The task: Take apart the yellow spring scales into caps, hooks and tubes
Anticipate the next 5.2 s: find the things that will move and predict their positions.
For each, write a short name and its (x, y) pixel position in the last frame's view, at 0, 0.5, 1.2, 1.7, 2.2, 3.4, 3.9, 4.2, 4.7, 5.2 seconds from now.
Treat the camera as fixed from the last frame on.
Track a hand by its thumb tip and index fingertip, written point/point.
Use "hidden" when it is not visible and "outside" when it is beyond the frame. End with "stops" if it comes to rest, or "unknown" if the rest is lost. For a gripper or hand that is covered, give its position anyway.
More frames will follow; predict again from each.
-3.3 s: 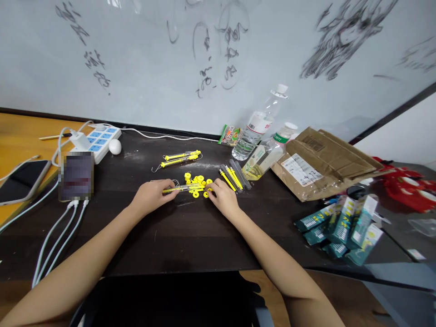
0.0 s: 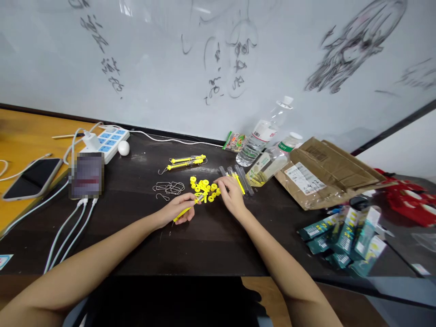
yellow spring scale rod: (182, 214) (184, 217) (185, 211) (186, 208) (186, 211) (182, 211) (184, 211) (184, 211) (183, 211) (188, 196)
yellow plastic adjusting screw: (200, 199) (209, 200) (204, 202) (202, 204) (202, 206) (204, 210) (208, 209) (209, 197) hidden hidden
metal hook: (170, 231) (172, 236) (171, 229) (172, 232) (172, 234) hidden hidden hidden (169, 233) (204, 213)
yellow round end cap: hidden (177, 224) hidden hidden hidden hidden hidden hidden (178, 227) (198, 207)
left hand: (198, 201)/(199, 204) (199, 209)/(195, 207) (198, 207)/(200, 207) (198, 208)/(200, 208) (197, 209)/(197, 210) (195, 210)/(194, 210) (195, 209)/(194, 209) (195, 209)/(196, 209) (191, 192)/(190, 193) (181, 180)/(176, 181)
right hand: (220, 183)/(214, 184) (207, 201)/(205, 201) (205, 202)/(205, 209) (204, 205)/(205, 210) (201, 208)/(202, 214) (198, 211)/(202, 212) (200, 205)/(201, 214) (209, 195)/(207, 204) (208, 193)/(206, 187) (196, 212)/(197, 217)

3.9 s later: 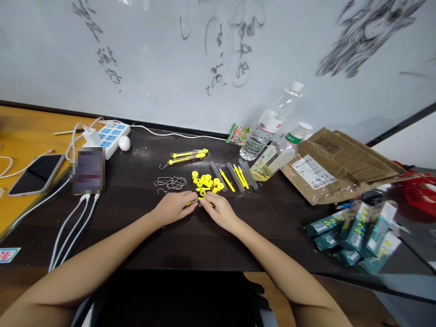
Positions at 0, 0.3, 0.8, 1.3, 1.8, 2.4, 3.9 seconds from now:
yellow spring scale rod: (185, 206) (185, 207) (183, 207) (188, 191) (191, 191) (193, 199) (192, 200)
yellow plastic adjusting screw: (210, 204) (210, 192) hidden hidden hidden hidden hidden
metal hook: hidden hidden (169, 228) (205, 209) (209, 194) (205, 199) (204, 201)
yellow round end cap: hidden hidden (179, 223) (199, 203) (195, 191) hidden hidden
left hand: (196, 204)/(195, 205) (196, 205)/(198, 205) (192, 188)/(191, 188) (181, 176)/(176, 176) (189, 185)/(184, 185) (197, 200)/(203, 192) (196, 201)/(198, 200)
right hand: (201, 201)/(202, 210) (211, 191)/(208, 200) (210, 188)/(207, 182) (197, 208)/(198, 213) (210, 194)/(206, 203) (204, 202)/(204, 208) (203, 205)/(208, 210)

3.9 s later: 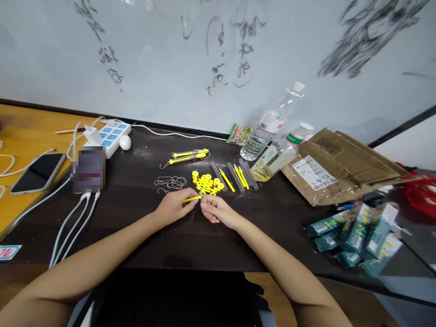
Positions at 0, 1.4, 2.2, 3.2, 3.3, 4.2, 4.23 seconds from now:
yellow spring scale rod: (192, 199) (197, 207) (194, 209) (200, 208) stops
metal hook: (204, 200) (198, 213) hidden hidden hidden hidden hidden
left hand: (196, 200)/(198, 199) (203, 222)/(199, 214) (204, 220)/(205, 217) (206, 221)/(199, 213) (206, 222)/(199, 214) (207, 220)/(202, 216) (207, 218)/(203, 216)
right hand: (203, 205)/(208, 209) (202, 201)/(203, 213) (201, 201)/(205, 215) (202, 200)/(204, 212) (203, 201)/(204, 214) stops

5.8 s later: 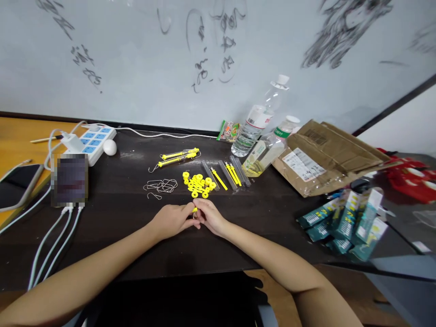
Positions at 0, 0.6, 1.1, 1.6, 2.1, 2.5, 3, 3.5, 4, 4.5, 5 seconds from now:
yellow spring scale rod: (194, 210) (193, 211) (194, 212) (202, 231) (201, 231) (187, 212) (175, 197) (180, 218) (190, 202) (183, 186) (201, 200)
metal hook: hidden hidden hidden hidden (166, 194) (170, 185) hidden hidden hidden hidden hidden
yellow round end cap: hidden hidden hidden hidden hidden hidden (178, 209) (176, 224) (194, 204) (199, 188) hidden
left hand: (200, 223)/(193, 213) (198, 220)/(192, 214) (199, 225)/(192, 213) (208, 237)/(197, 232) (198, 231)/(196, 231) (189, 213)/(190, 218) (175, 184)/(182, 186) (193, 205)/(193, 200) (190, 201)/(191, 196) (171, 180)/(168, 183) (186, 194)/(183, 196)
right hand: (194, 200)/(198, 214) (194, 200)/(200, 214) (194, 201)/(197, 212) (197, 193)/(202, 207) (165, 195)/(173, 198) (170, 188)/(172, 189) (184, 217)/(185, 202) (182, 224)/(174, 220) (189, 205)/(192, 206) (201, 190)/(199, 188) (193, 201)/(185, 196)

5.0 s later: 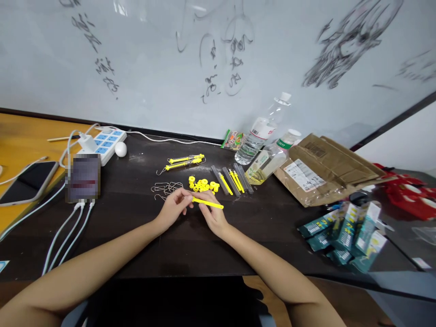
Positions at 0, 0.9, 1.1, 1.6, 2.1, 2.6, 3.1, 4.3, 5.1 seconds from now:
yellow spring scale rod: (207, 203) (229, 172) (236, 171) (232, 177) hidden hidden hidden hidden hidden
yellow spring scale with hook: (184, 164) (184, 164) (184, 164) (184, 164) (184, 164) (184, 164) (183, 164) (184, 204) (176, 207)
left hand: (193, 196)/(190, 199) (199, 218)/(204, 214) (199, 219)/(204, 215) (200, 219)/(205, 217) (200, 220)/(204, 218) (195, 205)/(199, 205) (193, 165)/(195, 160) (196, 208)/(201, 201) (197, 209)/(198, 201)
right hand: (200, 204)/(192, 198) (232, 176)/(229, 173) (238, 172)/(234, 170) (229, 177)/(231, 182) (221, 182)/(217, 179) (224, 182)/(222, 178) (221, 184)/(217, 180) (209, 192)/(208, 204) (201, 200)/(205, 208)

